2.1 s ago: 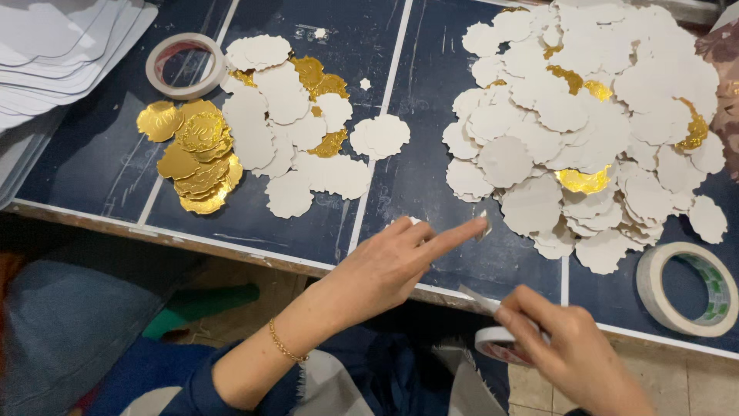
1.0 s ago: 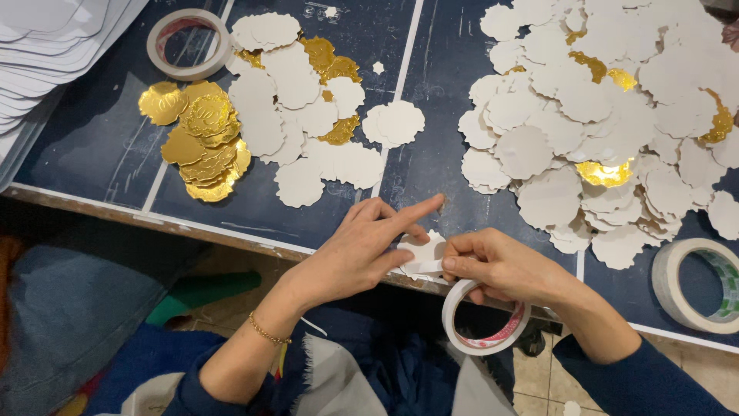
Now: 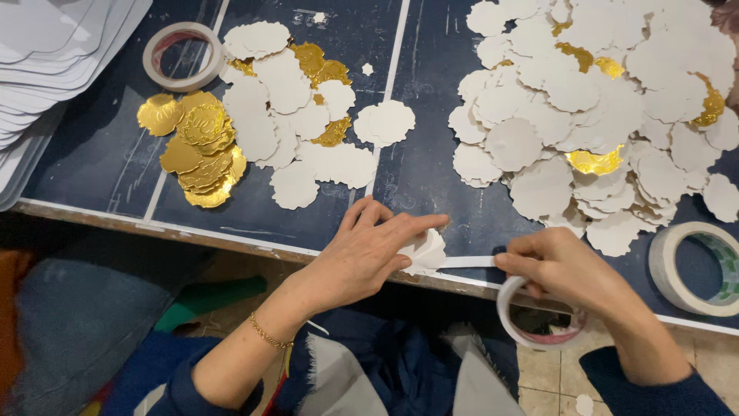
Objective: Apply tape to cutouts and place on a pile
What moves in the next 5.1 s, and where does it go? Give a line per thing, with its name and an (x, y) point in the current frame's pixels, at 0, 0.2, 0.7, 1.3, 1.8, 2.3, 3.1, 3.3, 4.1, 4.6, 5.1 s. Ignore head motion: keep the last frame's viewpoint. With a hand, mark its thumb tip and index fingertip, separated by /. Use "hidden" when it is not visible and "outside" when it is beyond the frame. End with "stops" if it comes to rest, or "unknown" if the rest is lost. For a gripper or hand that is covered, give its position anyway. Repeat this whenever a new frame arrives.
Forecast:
white tape roll with red core: (543, 311) (543, 311) (527, 331) (509, 354) (493, 355) (477, 337) (454, 308) (464, 311) (544, 322) (551, 336) (529, 320)
white and gold scalloped cutout: (421, 251) (423, 249) (422, 248) (424, 257) (426, 249) (434, 235) (424, 182) (493, 145) (450, 134) stops
white and gold scalloped cutout: hidden hidden hidden hidden hidden hidden (429, 253) (437, 254) (436, 290) (452, 230) (442, 250)
left hand: (402, 262)/(442, 219) (406, 254)/(438, 248) (396, 251)/(433, 260) (414, 285)/(462, 237) (422, 277)/(459, 233) (421, 242)/(462, 215) (409, 165)/(425, 90) (485, 123)/(516, 43) (402, 277)/(466, 249) (401, 244)/(469, 196) (409, 243)/(454, 189)
right hand: (495, 260)/(530, 284) (492, 256)/(526, 281) (503, 296)/(507, 294) (509, 331)/(532, 345) (484, 340)/(519, 357) (467, 329)/(476, 334) (446, 295)/(438, 279) (456, 291)/(468, 300) (545, 289)/(522, 304) (551, 273)/(554, 302) (480, 260)/(497, 294)

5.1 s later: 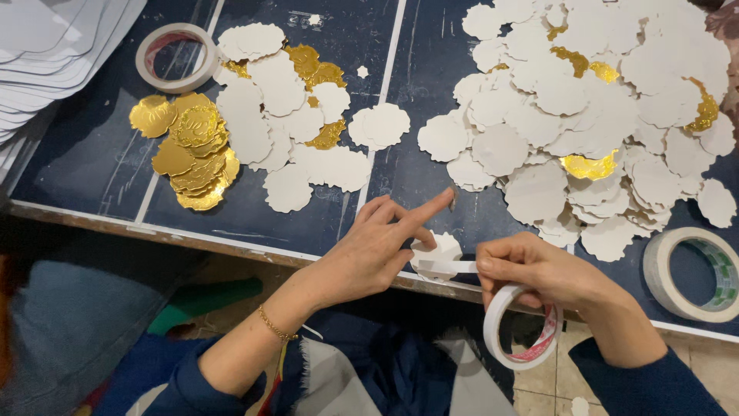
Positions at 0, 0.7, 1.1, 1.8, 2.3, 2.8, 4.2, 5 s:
white tape roll with red core: (523, 327) (527, 319) (527, 321) (558, 345) (536, 316) (519, 311) stops
small stack of scalloped cutouts: (277, 83) (277, 83) (277, 83) (277, 83) (277, 83) (299, 79) (335, 136) (347, 136)
left hand: (403, 248)/(448, 195) (420, 264)/(458, 207) (401, 262)/(446, 269) (438, 227)/(531, 212) (405, 105)/(467, 47) (325, 101)/(300, 7) (313, 138)/(333, 77) (341, 142)/(360, 78)
right hand: (475, 266)/(491, 300) (473, 271)/(501, 296) (473, 271)/(503, 294) (562, 302)/(554, 257) (546, 272)/(546, 289) (529, 241)/(529, 253) stops

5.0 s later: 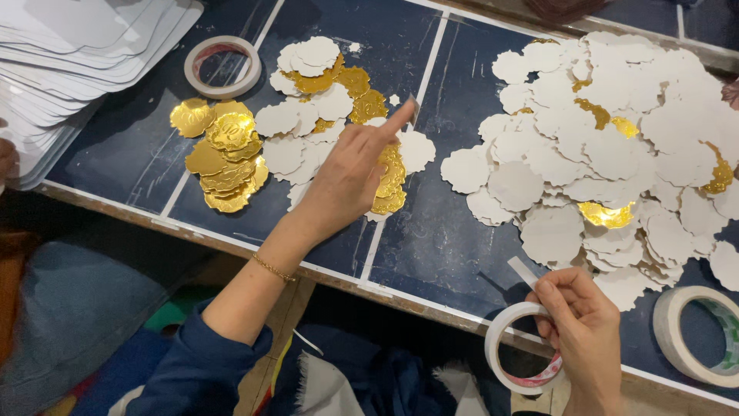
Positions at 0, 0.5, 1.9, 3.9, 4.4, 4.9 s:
white tape roll with red core: (527, 348) (528, 349) (499, 347) hidden hidden hidden
gold embossed cutout: hidden (408, 177) (423, 120) stops
left hand: (374, 164)/(404, 108) (384, 175)/(434, 127) (413, 269)/(466, 226) (427, 331)/(473, 297) (544, 196)/(643, 212) (390, 208)/(402, 142)
right hand: (542, 282)/(542, 289) (543, 282)/(542, 292) (462, 290)/(475, 303) (456, 408)/outside (468, 393)/(490, 408) (458, 380)/(485, 396)

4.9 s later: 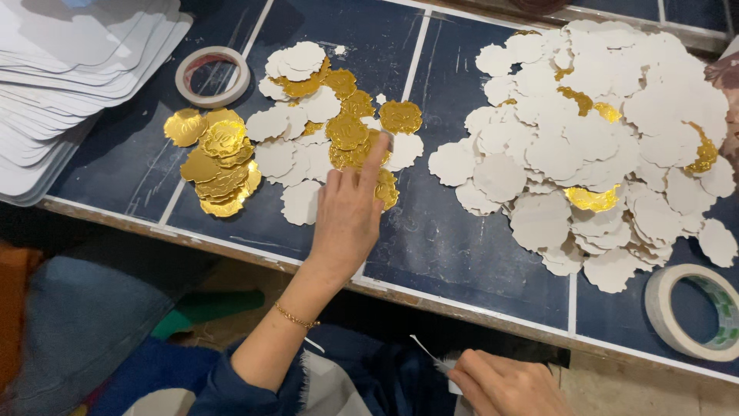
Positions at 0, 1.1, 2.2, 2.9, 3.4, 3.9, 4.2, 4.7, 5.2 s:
white tape roll with red core: hidden hidden (520, 373) (484, 334) (494, 334) (482, 341) (490, 347) (504, 356) (491, 337)
white and gold scalloped cutout: hidden hidden (424, 255) (420, 268) (422, 269) (425, 269) (428, 277) hidden hidden
white and gold scalloped cutout: (382, 190) (400, 197) (387, 200) (387, 200) (387, 200) (387, 200) (387, 200) (387, 200) (393, 204)
left hand: (377, 205)/(383, 140) (396, 209)/(417, 141) (411, 253)/(460, 215) (391, 252)/(437, 220) (407, 280)/(444, 234) (405, 280)/(423, 280) (414, 321)/(446, 284) (528, 178)/(618, 167) (386, 214)/(389, 143)
right hand: (452, 369)/(479, 383) (456, 371)/(478, 386) (515, 337)/(522, 355) (447, 282)/(462, 297) (450, 280)/(458, 281) (453, 290)/(459, 283) (451, 355)/(456, 336) (497, 354)/(501, 327) (492, 329)/(486, 330)

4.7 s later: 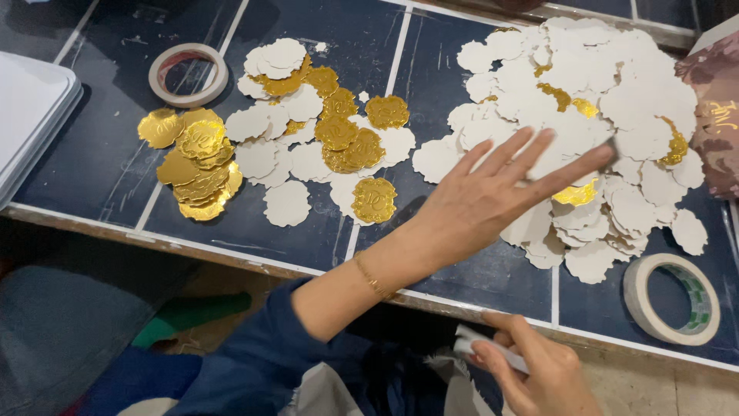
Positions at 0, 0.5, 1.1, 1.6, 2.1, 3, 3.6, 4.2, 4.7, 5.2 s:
white tape roll with red core: (491, 350) (478, 332) (498, 346) (465, 327) (465, 328) (535, 344) hidden hidden hidden hidden
white and gold scalloped cutout: (373, 200) (377, 203) (428, 257) (418, 279) (417, 280) (426, 279) (426, 285) (438, 267) (441, 267) (487, 199)
left hand: (509, 174)/(594, 160) (371, 213)/(371, 141) (418, 279)/(490, 272) (390, 272)/(436, 234) (402, 276)/(433, 230) (405, 279)/(439, 290) (411, 308)/(455, 266) (425, 284)/(467, 271) (428, 279)/(481, 258) (464, 185)/(484, 121)
right hand: (483, 349)/(487, 322) (478, 324)/(473, 325) (495, 317)/(497, 325) (435, 287)/(440, 300) (432, 292)/(441, 305) (487, 294)/(506, 306) (481, 364)/(501, 375) (448, 337)/(458, 337) (464, 338)/(471, 341) (462, 328)/(473, 334)

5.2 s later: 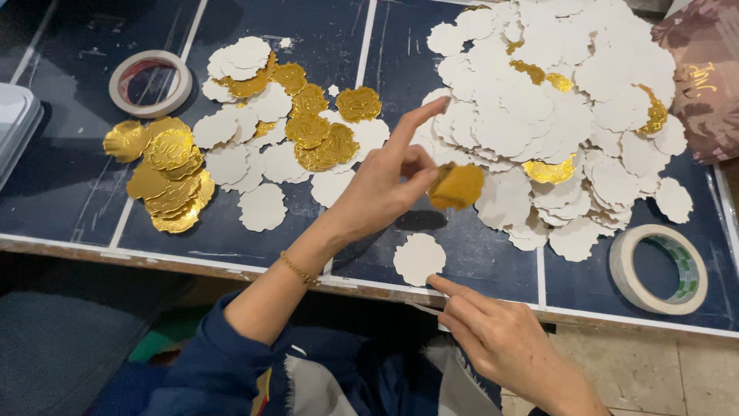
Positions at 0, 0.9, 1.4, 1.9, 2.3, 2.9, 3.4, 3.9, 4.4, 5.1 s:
white tape roll with red core: hidden (476, 323) (473, 319) (532, 320) (525, 323) (482, 387) (487, 375) (493, 363) (500, 350) (461, 325)
white and gold scalloped cutout: (419, 259) (414, 270) (413, 270) (418, 272) (419, 271) (438, 278) hidden hidden hidden hidden
white and gold scalloped cutout: (307, 129) (307, 129) (307, 129) (307, 129) (307, 129) (307, 129) (309, 133) (311, 136) (409, 261) (398, 270)
left hand: (432, 173)/(447, 105) (390, 261)/(436, 217) (407, 291)/(436, 224) (403, 289)/(442, 239) (395, 275)/(426, 281) (425, 274)/(485, 267) (339, 138)/(343, 72) (318, 147)/(298, 62) (418, 275)/(459, 223) (378, 259)/(414, 222)
right hand: (443, 318)/(455, 323) (439, 279)/(455, 301) (437, 280)/(448, 295) (467, 274)/(497, 282) (474, 275)/(495, 282) (478, 363)/(511, 377) (473, 349)/(499, 358) (467, 343)/(491, 354) (490, 316)/(500, 328) (417, 282)/(441, 294)

